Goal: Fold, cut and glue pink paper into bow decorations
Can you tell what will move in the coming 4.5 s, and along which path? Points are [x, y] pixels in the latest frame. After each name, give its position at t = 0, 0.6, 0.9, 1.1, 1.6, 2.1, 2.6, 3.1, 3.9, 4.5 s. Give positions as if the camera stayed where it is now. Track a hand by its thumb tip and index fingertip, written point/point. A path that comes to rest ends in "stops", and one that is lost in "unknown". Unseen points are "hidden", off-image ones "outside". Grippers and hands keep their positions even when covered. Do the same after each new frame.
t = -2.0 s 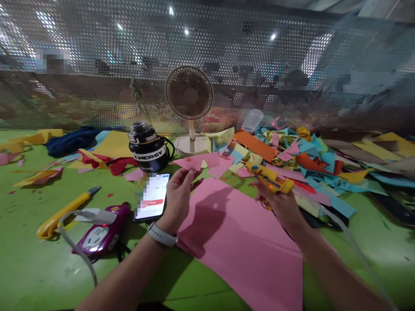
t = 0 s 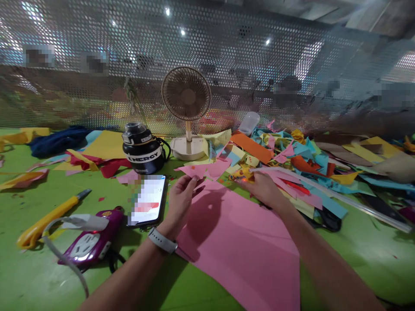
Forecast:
small pink paper bow with orange dots: [201, 170] [202, 170] [201, 171] [202, 171] [202, 172] [202, 172] [202, 171] [207, 177] stops
left hand: [200, 177]/[197, 180] [201, 177]/[198, 181] [201, 177]/[198, 180] [201, 178]/[198, 181] [202, 178]/[199, 181] [202, 178]/[199, 181] [201, 178]/[199, 181] [210, 182]/[207, 186] [213, 183]/[211, 186] [212, 183]/[211, 187]
right hand: [237, 181]/[245, 186] [238, 182]/[246, 188] [239, 182]/[245, 188] [237, 183]/[244, 190] [239, 181]/[246, 188] [230, 182]/[237, 186] [234, 180]/[241, 185] [232, 184]/[237, 184] stops

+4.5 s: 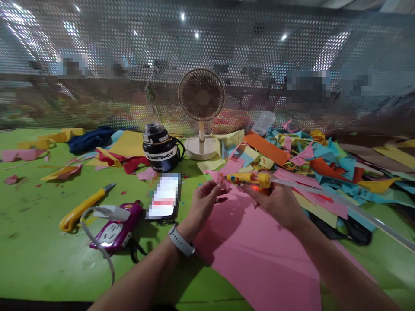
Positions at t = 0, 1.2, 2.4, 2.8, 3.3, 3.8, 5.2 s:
yellow hot glue gun: [253, 179] [265, 170] [262, 173] [267, 197] [355, 237] [379, 256] [376, 261]
left hand: [226, 183]/[224, 187] [226, 186]/[219, 189] [211, 179]/[210, 177] [217, 182]/[213, 184] [213, 181]/[209, 181] [210, 182]/[208, 180] [216, 182]/[210, 184]
right hand: [243, 186]/[248, 184] [251, 180]/[256, 159] [253, 182]/[254, 176] [278, 206]/[263, 183] [367, 256]/[348, 220] [392, 271]/[376, 236] [327, 209]/[321, 211]

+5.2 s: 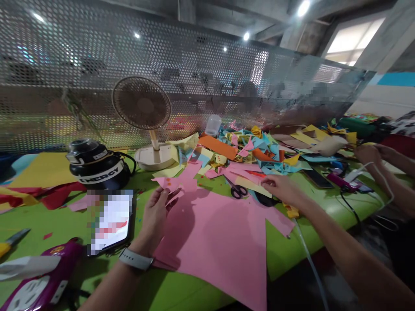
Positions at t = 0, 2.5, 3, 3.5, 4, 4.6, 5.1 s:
yellow hot glue gun: [291, 209] [206, 187] [208, 190] [218, 176] [210, 173] [206, 175] [206, 174]
small pink paper bow with orange dots: [175, 182] [174, 179] [176, 179] [167, 178] stops
left hand: [172, 188]/[167, 190] [174, 186]/[175, 190] [175, 187]/[176, 189] [163, 184]/[160, 188] [154, 182]/[150, 186] [158, 182]/[155, 186] [159, 182]/[155, 187]
right hand: [263, 184]/[261, 187] [195, 197]/[207, 202] [202, 204]/[200, 202] [207, 188]/[208, 186] [207, 180]/[212, 183] [202, 182]/[209, 185] [201, 182]/[209, 186]

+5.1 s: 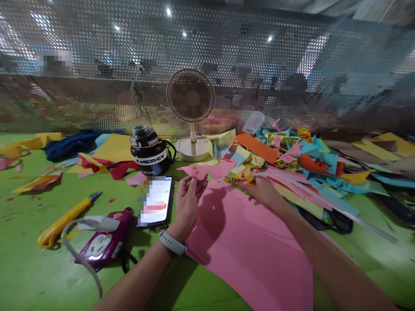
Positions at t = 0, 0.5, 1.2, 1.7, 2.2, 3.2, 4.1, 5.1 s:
yellow hot glue gun: [243, 176] [245, 180] [241, 183] [239, 185] [240, 186] [256, 175] [253, 176] [263, 168]
small pink paper bow with orange dots: [204, 171] [208, 174] [212, 176] [212, 175] [212, 175] [218, 178] [219, 178] [225, 170]
left hand: [198, 176]/[194, 179] [208, 181]/[204, 183] [211, 184]/[209, 185] [211, 184]/[208, 184] [212, 185]/[208, 184] [217, 185]/[210, 184] [219, 187]/[211, 187] [208, 184]/[209, 183]

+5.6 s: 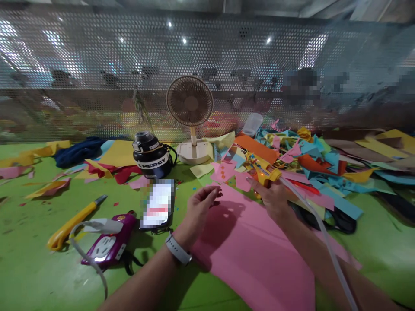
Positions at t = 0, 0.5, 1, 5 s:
yellow hot glue gun: [263, 169] [264, 170] [247, 180] [249, 196]
small pink paper bow with orange dots: [224, 172] [224, 172] [213, 180] [208, 182]
left hand: [220, 189]/[218, 190] [218, 187]/[220, 205] [228, 195]/[224, 191] [224, 193]/[221, 190]
right hand: [248, 178]/[253, 171] [247, 179]/[252, 170] [235, 188]/[237, 179] [246, 207]/[237, 204]

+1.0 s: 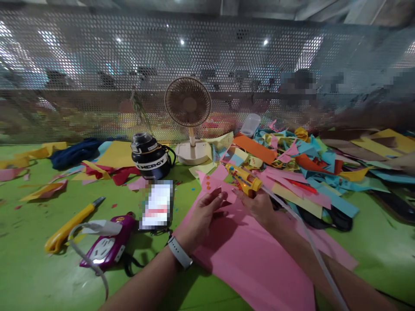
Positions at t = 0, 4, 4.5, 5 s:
yellow hot glue gun: [245, 180] [247, 196] [276, 174] [262, 171]
small pink paper bow with orange dots: [212, 181] [206, 182] [197, 181] [197, 182]
left hand: [227, 194]/[223, 190] [222, 193]/[220, 190] [210, 185]/[207, 183] [211, 185]/[207, 186]
right hand: [233, 188]/[236, 178] [245, 207]/[235, 204] [264, 179]/[263, 179] unknown

